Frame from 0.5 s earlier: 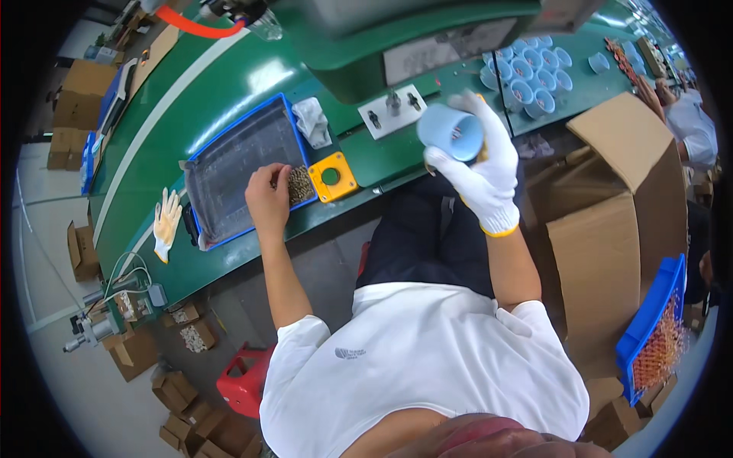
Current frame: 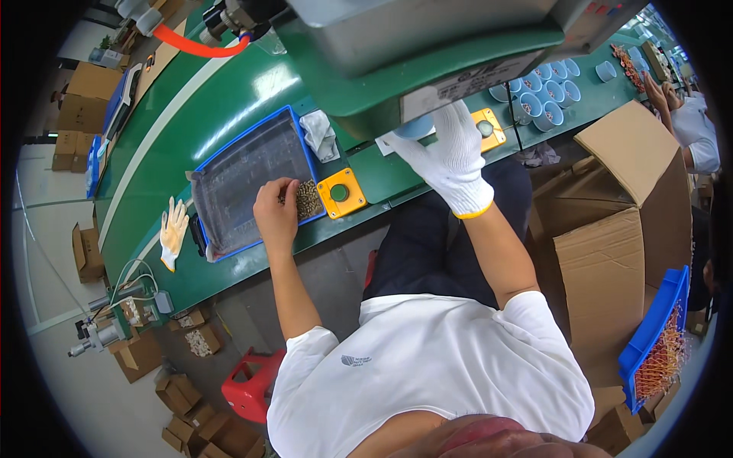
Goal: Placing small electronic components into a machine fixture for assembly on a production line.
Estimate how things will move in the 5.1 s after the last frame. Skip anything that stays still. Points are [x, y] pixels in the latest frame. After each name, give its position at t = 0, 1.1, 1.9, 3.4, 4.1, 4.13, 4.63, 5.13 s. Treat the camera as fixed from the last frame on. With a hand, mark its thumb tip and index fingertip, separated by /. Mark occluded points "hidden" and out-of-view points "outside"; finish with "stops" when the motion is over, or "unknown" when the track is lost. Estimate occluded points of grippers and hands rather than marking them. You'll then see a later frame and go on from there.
light blue plastic cup housing: [416, 125] [389, 115] [389, 115] [408, 110] [401, 110] [402, 112] stops
right hand: [389, 131]/[409, 92] [473, 136]/[478, 123] [459, 143]/[464, 118] [480, 131]/[476, 111] [473, 135]/[473, 114] [473, 135]/[473, 115] [473, 134]/[474, 122] [480, 130]/[483, 111]

